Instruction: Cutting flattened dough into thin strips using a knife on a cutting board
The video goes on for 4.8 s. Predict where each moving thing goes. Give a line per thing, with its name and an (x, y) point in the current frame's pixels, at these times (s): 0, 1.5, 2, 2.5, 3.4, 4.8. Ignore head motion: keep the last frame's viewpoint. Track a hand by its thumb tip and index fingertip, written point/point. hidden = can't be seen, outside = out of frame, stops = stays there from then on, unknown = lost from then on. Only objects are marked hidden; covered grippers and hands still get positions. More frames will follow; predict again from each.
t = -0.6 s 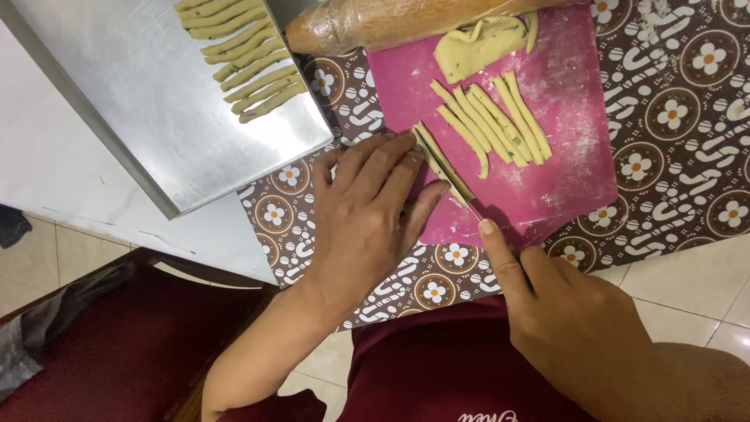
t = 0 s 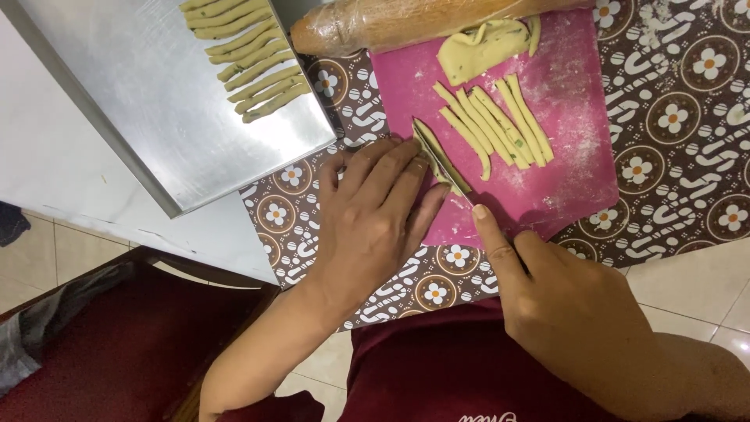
kitchen knife: (464, 195) (479, 208) (482, 210) (488, 215) (486, 218) (481, 207)
right hand: (524, 252)/(483, 210) (536, 272)/(498, 227) (511, 276)/(502, 232) (526, 279)/(508, 236) (510, 282)/(503, 243) (523, 268)/(496, 221)

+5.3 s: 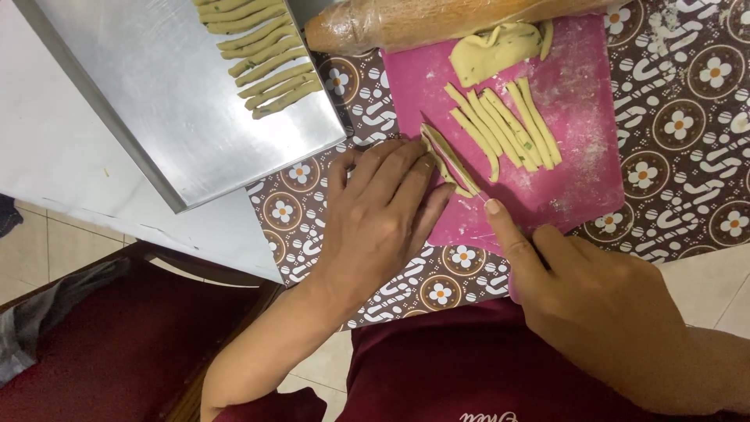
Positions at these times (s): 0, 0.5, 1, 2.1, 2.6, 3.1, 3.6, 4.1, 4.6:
kitchen knife: (477, 190) (461, 171) (483, 177) (522, 225) (616, 135) (641, 122) (615, 79) hidden hidden
long thin dough strip: (452, 159) (452, 159) (454, 137) (473, 155) stops
ragged dough edge offcut: (443, 171) (443, 171) (441, 173) (424, 178) (433, 180) (467, 101) (487, 48) hidden hidden
left hand: (454, 185)/(431, 164) (454, 183)/(431, 164) (455, 187)/(425, 170) (454, 181)/(410, 188) (444, 184)/(432, 191) (483, 102)/(470, 97) (480, 89)/(489, 50) (475, 65)/(470, 69) (474, 77)/(495, 51)
right hand: (531, 248)/(493, 206) (524, 224)/(479, 185) (538, 233)/(499, 190) (588, 284)/(543, 237) (657, 185)/(644, 137) (682, 157)/(675, 113) (607, 77)/(580, 64) (546, 53)/(543, 49) (485, 82)/(518, 37)

